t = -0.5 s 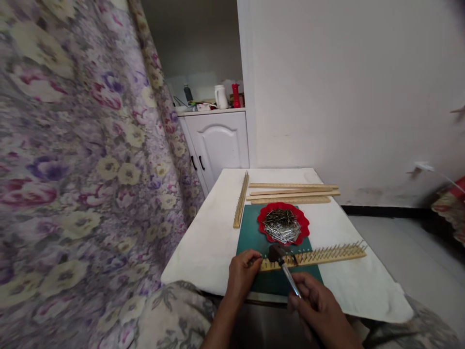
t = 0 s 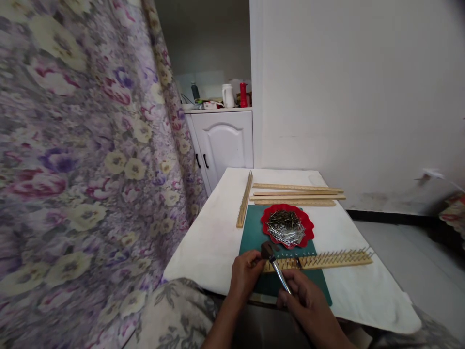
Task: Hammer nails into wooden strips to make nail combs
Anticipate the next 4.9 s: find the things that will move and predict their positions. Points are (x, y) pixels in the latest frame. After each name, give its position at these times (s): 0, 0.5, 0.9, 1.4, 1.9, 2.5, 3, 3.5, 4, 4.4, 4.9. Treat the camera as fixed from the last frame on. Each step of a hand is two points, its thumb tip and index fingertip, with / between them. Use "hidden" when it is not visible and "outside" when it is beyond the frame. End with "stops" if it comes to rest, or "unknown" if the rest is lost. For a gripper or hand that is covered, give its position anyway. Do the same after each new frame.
claw hammer with steel shaft: (280, 276) (294, 275) (328, 276) (328, 276) (329, 278) (316, 281) (317, 285) (315, 285) (313, 286) (289, 282) (281, 282)
metal nail: hidden hidden hidden hidden (281, 223) (251, 244) (259, 257) (266, 262) (266, 262) (266, 263) (265, 266)
left hand: (263, 261)/(266, 264) (262, 262)/(265, 262) (266, 243)/(271, 243) (277, 234)/(280, 237) (279, 228)/(280, 233) (255, 245)/(253, 244) (258, 258)/(258, 261) (264, 264)/(265, 266) (264, 264)/(266, 268) (264, 265)/(266, 269) (262, 265)/(265, 272)
right hand: (279, 290)/(277, 284) (294, 292)/(292, 286) (329, 292)/(323, 285) (331, 293)/(324, 285) (334, 295)/(325, 288) (318, 298)/(314, 293) (318, 303)/(314, 297) (316, 304)/(312, 298) (315, 306)/(311, 301) (291, 301)/(289, 296) (284, 302)/(281, 294)

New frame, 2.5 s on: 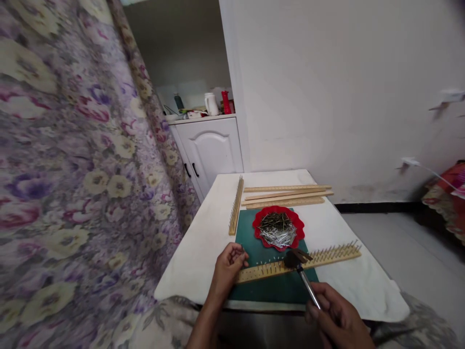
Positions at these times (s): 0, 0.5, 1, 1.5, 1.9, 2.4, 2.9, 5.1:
claw hammer with steel shaft: (306, 283) (307, 287) (305, 288) (302, 289) (279, 289) (272, 289) (279, 288) hidden
metal nail: (242, 253) (251, 265) (258, 269) (258, 269) (259, 271) (258, 273) (260, 273) hidden
left hand: (246, 254)/(244, 252) (250, 266)/(251, 269) (256, 271)/(258, 274) (257, 271)/(259, 275) (257, 272)/(259, 276) (255, 273)/(258, 279) (256, 274)/(260, 276) (270, 236)/(270, 239)
right hand: (307, 301)/(306, 296) (308, 306)/(305, 300) (305, 308)/(303, 301) (304, 310)/(302, 305) (281, 308)/(280, 303) (275, 310)/(272, 302) (279, 309)/(277, 302) unknown

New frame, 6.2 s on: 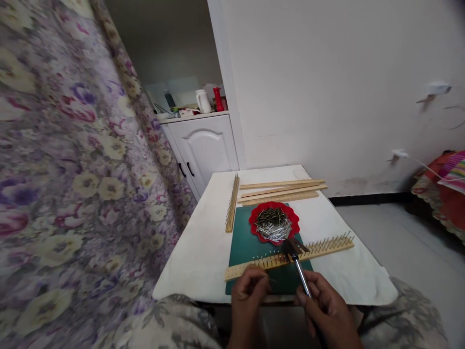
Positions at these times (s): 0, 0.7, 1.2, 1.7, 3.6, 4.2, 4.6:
claw hammer with steel shaft: (301, 272) (302, 274) (301, 274) (289, 277) hidden hidden hidden
metal nail: (264, 277) (250, 263) (250, 263) (251, 263) hidden hidden hidden
left hand: (267, 279)/(266, 283) (248, 263)/(251, 267) (249, 263)/(252, 266) (249, 264)/(253, 267) (280, 232)/(283, 234) stops
right hand: (298, 289)/(298, 278) (300, 289)/(300, 279) (299, 291)/(299, 281) (288, 295)/(287, 286) unknown

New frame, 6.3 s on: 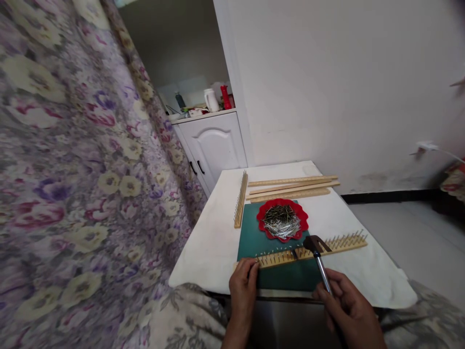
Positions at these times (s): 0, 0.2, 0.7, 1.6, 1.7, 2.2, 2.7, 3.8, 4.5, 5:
claw hammer with steel shaft: (322, 270) (322, 270) (316, 271) (268, 277) (268, 278) (268, 278) (274, 273) (272, 277) (330, 261) (335, 259)
left hand: (257, 264)/(261, 266) (256, 262)/(260, 265) (257, 263)/(261, 265) (255, 267)/(261, 270) (254, 267)/(260, 270) (254, 267)/(260, 267) (256, 266)/(260, 268) (256, 266)/(261, 268) (271, 236)/(277, 236) (292, 230)/(293, 229)
right hand: (319, 287)/(319, 274) (318, 286)/(319, 274) (314, 288)/(314, 275) (273, 300)/(268, 290) (272, 299)/(268, 290) (272, 298)/(267, 291) (274, 292)/(271, 284) (274, 297)/(271, 288) (332, 276)/(329, 268) unknown

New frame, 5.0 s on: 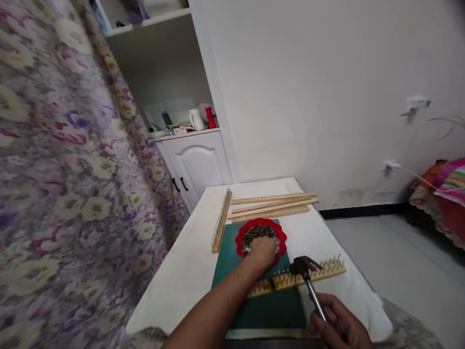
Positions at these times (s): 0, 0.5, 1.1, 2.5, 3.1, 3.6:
claw hammer with steel shaft: (307, 294) (311, 291) (296, 303) (276, 315) (230, 316) (230, 316)
metal nail: hidden (270, 239) (279, 333) (226, 297) stops
left hand: (271, 257)/(272, 254) (266, 248)/(269, 251) (277, 338)/(275, 342) (223, 297)/(229, 301) (224, 300)/(227, 308) (225, 299)/(229, 304)

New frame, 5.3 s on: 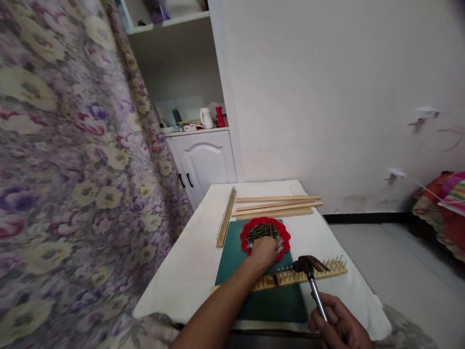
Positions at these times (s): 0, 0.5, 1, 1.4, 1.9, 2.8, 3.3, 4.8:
claw hammer with steel shaft: hidden hidden hidden (309, 280) (302, 298) (297, 300) (295, 300) (239, 306)
metal nail: hidden hidden (276, 240) (295, 304) (287, 327) (233, 291) (234, 288) (233, 293)
left hand: (274, 254)/(275, 254) (276, 254)/(275, 249) (273, 247)/(275, 248) (284, 305)/(288, 315) (286, 330)/(284, 331) (230, 293)/(234, 294) (231, 289)/(235, 289) (230, 294)/(234, 299)

